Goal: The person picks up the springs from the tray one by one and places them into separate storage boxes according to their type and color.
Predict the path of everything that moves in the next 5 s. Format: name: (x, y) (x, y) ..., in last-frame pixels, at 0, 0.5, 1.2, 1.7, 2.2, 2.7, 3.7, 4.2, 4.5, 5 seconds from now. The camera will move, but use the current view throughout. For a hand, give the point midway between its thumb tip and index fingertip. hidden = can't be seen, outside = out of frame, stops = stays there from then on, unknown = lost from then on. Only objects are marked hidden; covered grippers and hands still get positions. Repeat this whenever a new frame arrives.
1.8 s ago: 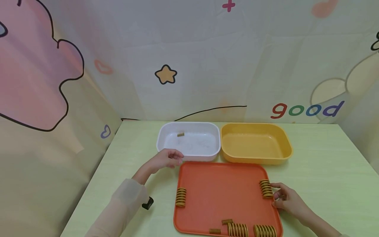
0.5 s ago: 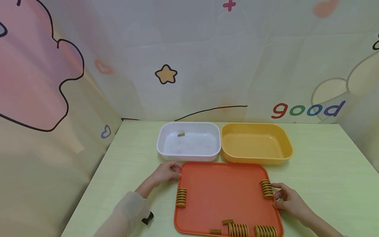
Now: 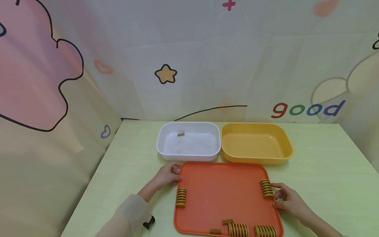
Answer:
large gold coil spring: (266, 189) (266, 189) (266, 188) (265, 187) (263, 188) (262, 188) (260, 181) (259, 175) (259, 170) (259, 162)
right hand: (268, 190) (267, 188) (262, 185) (261, 184) (262, 186) (259, 185) (257, 179) (257, 173) (257, 168) (257, 161)

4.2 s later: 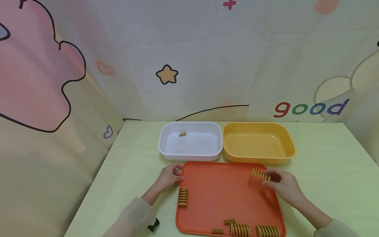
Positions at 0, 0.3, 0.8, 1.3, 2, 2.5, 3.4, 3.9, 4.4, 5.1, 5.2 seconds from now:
large gold coil spring: (261, 175) (261, 170) (260, 162) (260, 157) (256, 150) (253, 144) (249, 140) stops
right hand: (259, 173) (259, 168) (259, 161) (259, 156) (256, 149) (253, 145) (249, 140) (247, 140) stops

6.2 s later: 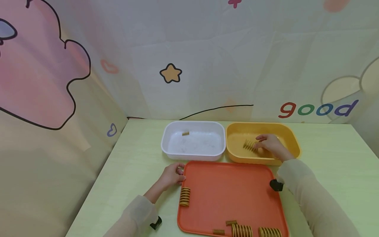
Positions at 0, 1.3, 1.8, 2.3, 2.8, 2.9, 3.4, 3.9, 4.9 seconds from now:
right hand: (252, 141) (252, 138) (251, 140) (249, 142) (246, 145) (245, 146) (240, 151) (236, 156) (227, 169)

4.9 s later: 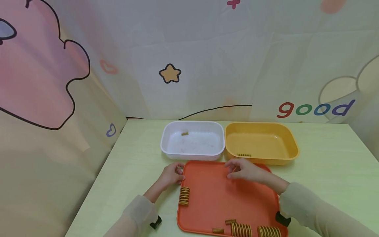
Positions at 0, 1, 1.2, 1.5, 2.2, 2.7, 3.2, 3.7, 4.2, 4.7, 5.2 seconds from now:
right hand: (226, 169) (214, 179) (212, 180) (210, 181) (202, 182) (195, 182) (190, 184) (185, 188) (185, 189) (190, 188) (194, 190)

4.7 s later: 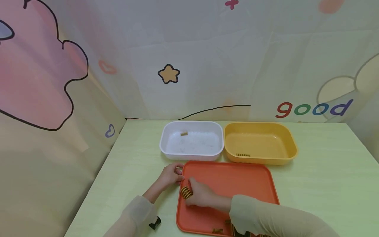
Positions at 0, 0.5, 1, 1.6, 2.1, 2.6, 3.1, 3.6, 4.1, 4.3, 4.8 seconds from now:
large gold coil spring: (188, 194) (190, 192) (191, 190) (194, 184) (198, 179) (202, 174) (204, 170) (209, 163) (215, 157) (218, 154) (225, 149)
right hand: (189, 188) (193, 190) (194, 186) (199, 181) (203, 177) (206, 171) (208, 167) (213, 160) (218, 154) (221, 150) (228, 146)

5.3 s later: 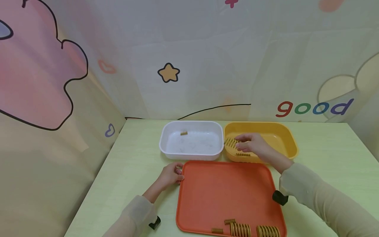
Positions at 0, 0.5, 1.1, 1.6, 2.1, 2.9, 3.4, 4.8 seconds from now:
large gold coil spring: (233, 144) (236, 143) (238, 144) (237, 145) (236, 149) stops
right hand: (234, 140) (237, 140) (238, 141) (237, 142) (237, 143) (237, 145) (239, 142) (246, 142)

